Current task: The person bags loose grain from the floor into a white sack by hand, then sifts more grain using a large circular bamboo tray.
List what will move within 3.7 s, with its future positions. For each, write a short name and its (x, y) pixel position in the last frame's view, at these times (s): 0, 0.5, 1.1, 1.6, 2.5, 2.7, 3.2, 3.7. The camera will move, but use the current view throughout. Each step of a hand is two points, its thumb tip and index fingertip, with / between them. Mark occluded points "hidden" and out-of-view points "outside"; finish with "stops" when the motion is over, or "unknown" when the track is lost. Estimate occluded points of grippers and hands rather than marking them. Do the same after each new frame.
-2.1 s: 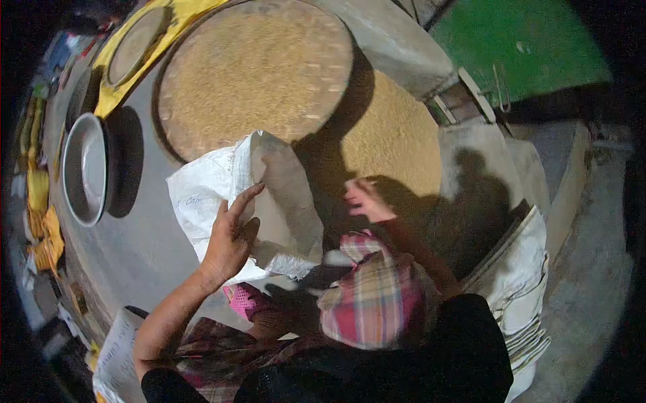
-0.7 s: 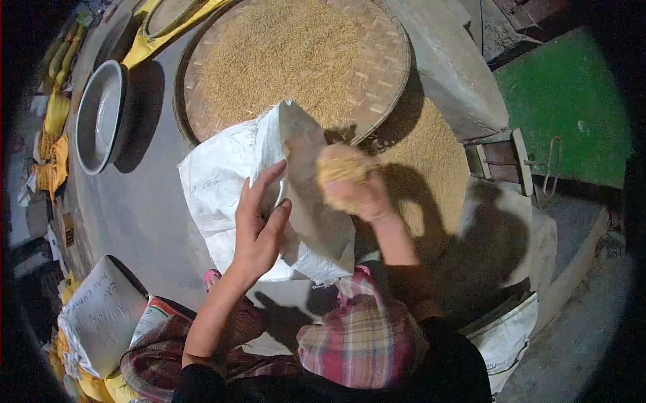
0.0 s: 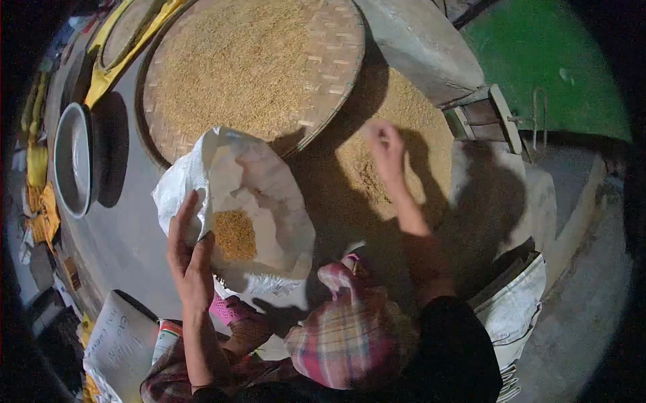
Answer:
white woven sack: (237, 210) (245, 203) (213, 222) (205, 238) (201, 261) (203, 260) (196, 265) (184, 273)
left hand: (208, 239)/(192, 196) (216, 228)/(200, 187) (213, 244)/(198, 201) (190, 267)/(176, 222) (213, 264)/(200, 215) (215, 260)/(207, 216) (228, 264)/(217, 219) (212, 283)/(195, 232)
right hand: (366, 130)/(369, 126) (349, 164)/(364, 147) (270, 213)/(258, 185) (229, 240)/(221, 227) (344, 176)/(356, 160) (348, 168)/(357, 160) (317, 188)/(321, 164) (236, 230)/(232, 222)

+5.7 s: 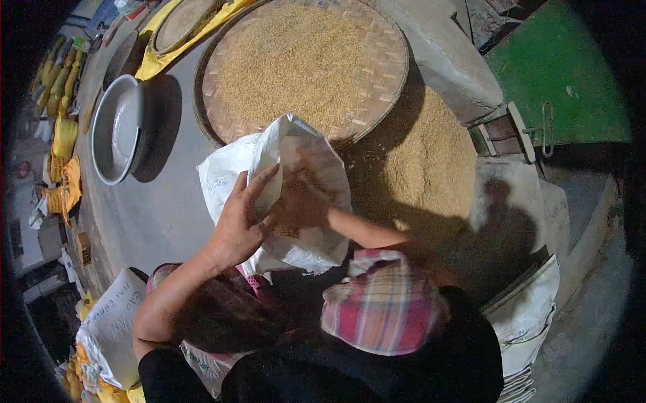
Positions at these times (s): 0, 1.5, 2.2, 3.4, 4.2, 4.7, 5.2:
white woven sack: (276, 194) (282, 195) (288, 191) (304, 186) (253, 211) (270, 202) (249, 201)
left hand: (279, 214)/(276, 169) (282, 206)/(279, 165) (276, 212)/(276, 168) (284, 206)/(279, 163) (257, 223)/(254, 175) (254, 219)/(256, 173) (204, 214)/(200, 163)
right hand: (275, 208)/(278, 186) (396, 161)/(399, 153) (417, 171)/(425, 166) (396, 170)/(397, 167) (296, 191)/(298, 183) (343, 168)/(346, 162) (310, 170)/(313, 149)

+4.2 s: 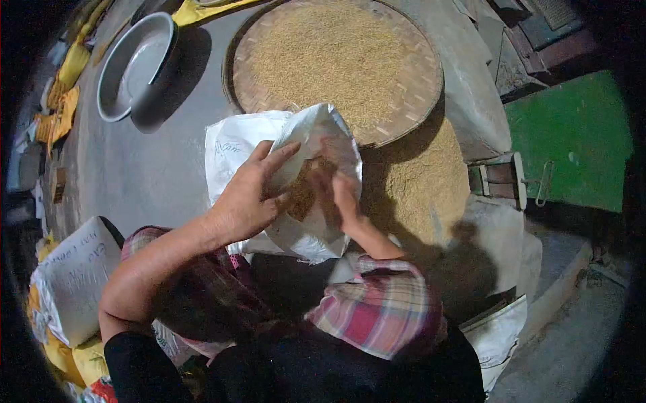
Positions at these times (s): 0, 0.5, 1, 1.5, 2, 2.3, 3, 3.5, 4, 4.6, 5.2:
white woven sack: (285, 181) (287, 181) (274, 171) (258, 161) (304, 162) (299, 165) (285, 169) (274, 187) (268, 187) (278, 185) (280, 185)
left hand: (285, 195)/(298, 144) (277, 191)/(293, 144) (229, 169)/(243, 113) (199, 178)/(215, 114) (260, 175)/(270, 116) (289, 163)/(296, 108) (308, 161)/(313, 109) (321, 185)/(331, 128) (305, 185)/(316, 122) (313, 176)/(323, 121) (314, 177)/(321, 121)
right hand: (317, 176)/(319, 169) (362, 168)/(366, 163) (339, 160)/(345, 141) (339, 157)/(342, 151) (395, 221)/(417, 214) (390, 178)/(396, 163) (410, 186)/(412, 181) (332, 162)/(332, 147) (335, 150)/(336, 153) (423, 180)/(420, 183) (415, 188)/(414, 192)

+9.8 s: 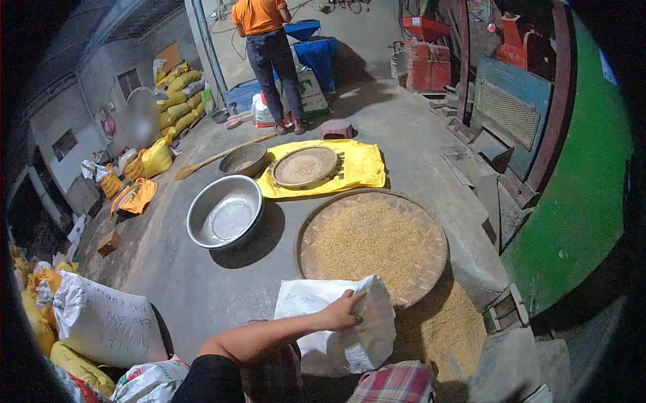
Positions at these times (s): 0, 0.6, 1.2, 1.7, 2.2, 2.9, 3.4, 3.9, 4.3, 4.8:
white woven sack: (336, 324) (336, 325) (337, 324) (338, 324) (350, 320) (377, 322) stops
right hand: (433, 344)/(434, 347) (432, 347)/(433, 350) (432, 348)/(432, 351) (432, 352)/(432, 355) (427, 360)/(432, 359) (409, 332)/(423, 328) (431, 333)/(433, 332) (391, 318)/(390, 315) (470, 343)/(478, 342) (424, 312)/(433, 306)

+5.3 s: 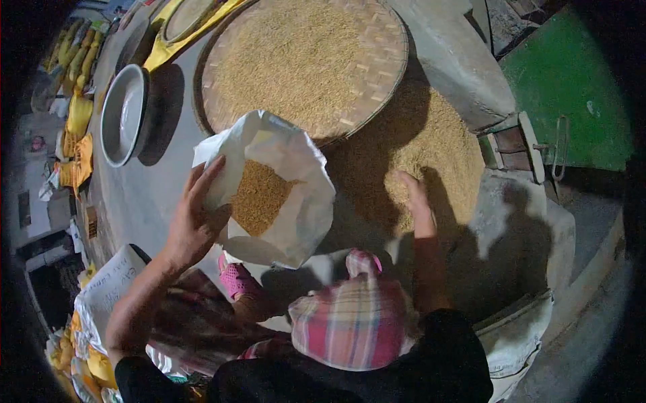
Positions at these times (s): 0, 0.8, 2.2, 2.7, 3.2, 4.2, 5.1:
white woven sack: (264, 188) (243, 197) (229, 209) (229, 209) (267, 207) (248, 200) (245, 198)
left hand: (224, 211)/(224, 162) (231, 195)/(231, 146) (236, 201)/(228, 149) (237, 197)/(228, 147) (227, 210)/(225, 162) (246, 198)/(240, 147) (250, 193)/(247, 145)
right hand: (399, 173)/(397, 170) (374, 183)/(393, 168) (387, 178)/(406, 177) (249, 193)/(255, 180) (371, 190)/(385, 184) (412, 170)/(421, 160) (371, 173)/(380, 163)

